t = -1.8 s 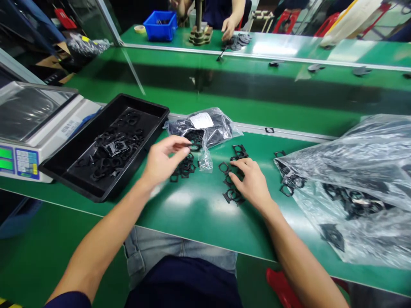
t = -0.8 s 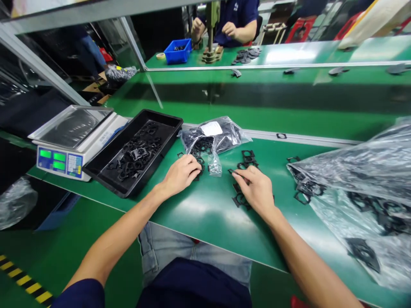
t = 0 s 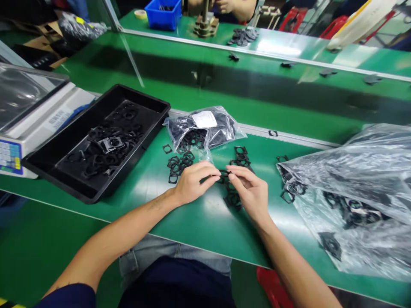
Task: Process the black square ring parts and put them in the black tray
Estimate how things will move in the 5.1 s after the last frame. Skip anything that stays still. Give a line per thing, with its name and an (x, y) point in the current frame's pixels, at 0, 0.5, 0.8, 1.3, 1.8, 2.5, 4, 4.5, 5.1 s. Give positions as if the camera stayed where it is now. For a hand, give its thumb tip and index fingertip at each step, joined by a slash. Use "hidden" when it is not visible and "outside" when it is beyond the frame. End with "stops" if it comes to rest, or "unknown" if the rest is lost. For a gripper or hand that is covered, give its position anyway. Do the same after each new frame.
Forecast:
right hand: (229, 173)/(228, 172) (222, 177)/(221, 176) (222, 178)/(221, 177) (220, 180)/(221, 180) (226, 178)/(224, 179) (227, 175)/(225, 176) (223, 179)/(224, 179) stops

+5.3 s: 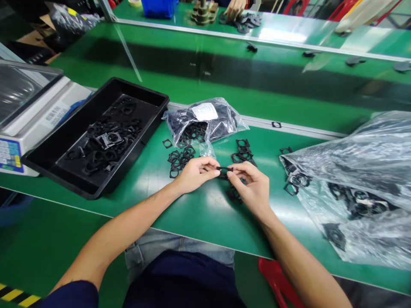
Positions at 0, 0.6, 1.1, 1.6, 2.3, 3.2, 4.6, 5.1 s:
black square ring frame: (224, 172) (223, 170) (223, 170) (223, 173) (223, 173) (225, 175) (217, 160) (112, 131)
left hand: (223, 174)/(218, 170) (222, 173)/(224, 165) (224, 170)/(217, 165) (224, 173)/(218, 167) (223, 172)/(221, 170) (223, 175)/(220, 173) (214, 159)/(211, 158) (115, 132)/(115, 127)
right hand: (227, 171)/(226, 169) (225, 172)/(223, 166) (225, 172)/(224, 174) (223, 175)/(223, 176) (225, 175)/(224, 182) (227, 173)/(225, 174) (233, 171)/(230, 166) (227, 194)/(229, 189)

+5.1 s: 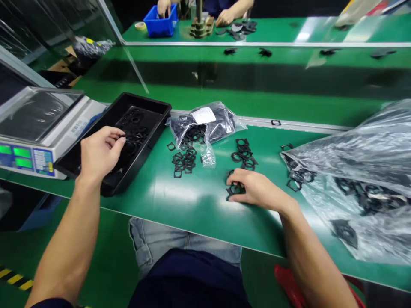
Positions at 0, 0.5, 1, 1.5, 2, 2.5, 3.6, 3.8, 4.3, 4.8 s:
black square ring frame: hidden (229, 165) (225, 170) (225, 167) (223, 171) stops
black square ring insert: hidden (184, 163) (194, 155) (216, 161) hidden hidden hidden hidden hidden hidden
left hand: (126, 138)/(127, 134) (182, 164)/(184, 162) (193, 162)/(193, 164) (216, 166)/(219, 157) (220, 173)/(226, 166) (219, 174)/(226, 167) (217, 166)/(216, 167) (215, 166)/(220, 167) (219, 167)/(216, 167) (220, 168)/(216, 169)
right hand: (229, 192)/(231, 186) (233, 171)/(226, 168) (229, 167)/(226, 167) (227, 166)/(227, 166) (223, 164)/(226, 176) (225, 163)/(229, 174) (222, 168)/(227, 175) (224, 167)/(232, 177) (223, 170)/(225, 170) (225, 168)/(226, 170)

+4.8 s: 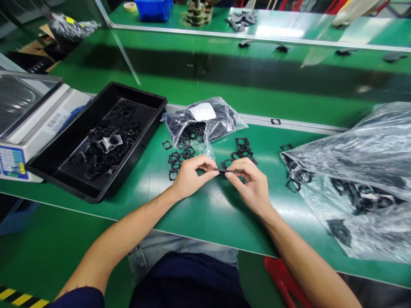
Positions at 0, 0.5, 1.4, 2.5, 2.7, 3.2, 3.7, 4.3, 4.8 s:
left hand: (220, 170)/(215, 170) (219, 171)/(217, 169) (221, 180)/(219, 177) (222, 177)/(221, 172) (221, 172)/(215, 169) (221, 174)/(217, 170) (222, 173)/(216, 168) (220, 171)/(219, 169) (220, 175)/(218, 174)
right hand: (226, 170)/(226, 171) (223, 173)/(224, 171) (222, 175)/(223, 174) (218, 175)/(224, 173) (217, 176)/(218, 173) (221, 173)/(220, 171) (221, 176)/(223, 179) stops

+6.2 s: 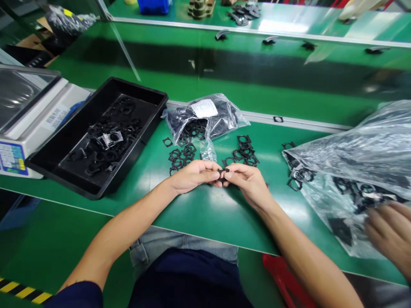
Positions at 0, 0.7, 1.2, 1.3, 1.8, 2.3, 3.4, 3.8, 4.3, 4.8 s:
black square ring frame: (223, 175) (223, 169) (221, 170) (221, 170) (222, 171) (222, 172) (221, 166) hidden hidden hidden
left hand: (222, 175)/(222, 176) (223, 165)/(221, 164) (223, 170)/(217, 167) (223, 170)/(217, 168) (224, 168)/(220, 169) (226, 174)/(218, 168) (221, 169)/(220, 166) (180, 144)/(180, 137) (154, 157)/(157, 155) (173, 170)/(178, 169)
right hand: (223, 174)/(224, 175) (224, 171)/(227, 167) (222, 170)/(223, 169) (222, 170)/(223, 169) (224, 170)/(223, 169) (224, 172)/(226, 168) (224, 169)/(223, 168) (225, 163)/(222, 157) (224, 167)/(221, 159) (228, 169)/(222, 166)

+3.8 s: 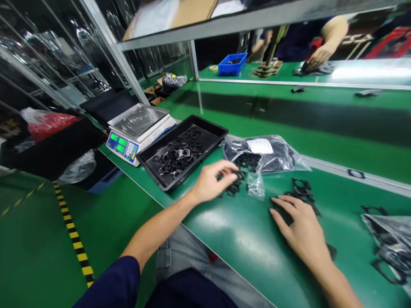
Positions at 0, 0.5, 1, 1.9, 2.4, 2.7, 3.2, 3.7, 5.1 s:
black square ring insert: hidden (220, 195) (221, 198) (263, 196) (266, 202) (271, 212) (269, 205) (269, 199) (267, 206)
black square ring frame: hidden hidden (269, 217) (261, 221) (282, 208) (280, 209) (279, 212) (282, 215) (273, 211)
left hand: (234, 174)/(235, 169) (208, 178)/(209, 177) (218, 194)/(222, 194) (262, 194)/(264, 195) (269, 197)/(264, 198) (276, 208)/(268, 209) (273, 205)/(265, 204) (270, 196)/(260, 196) (268, 202)/(266, 204)
right hand: (272, 205)/(269, 199) (270, 209)/(267, 201) (274, 213)/(268, 208) (259, 225)/(258, 216) (277, 210)/(275, 202) (277, 214)/(275, 199) (278, 206)/(278, 213) (281, 204)/(283, 213) (273, 209)/(275, 215)

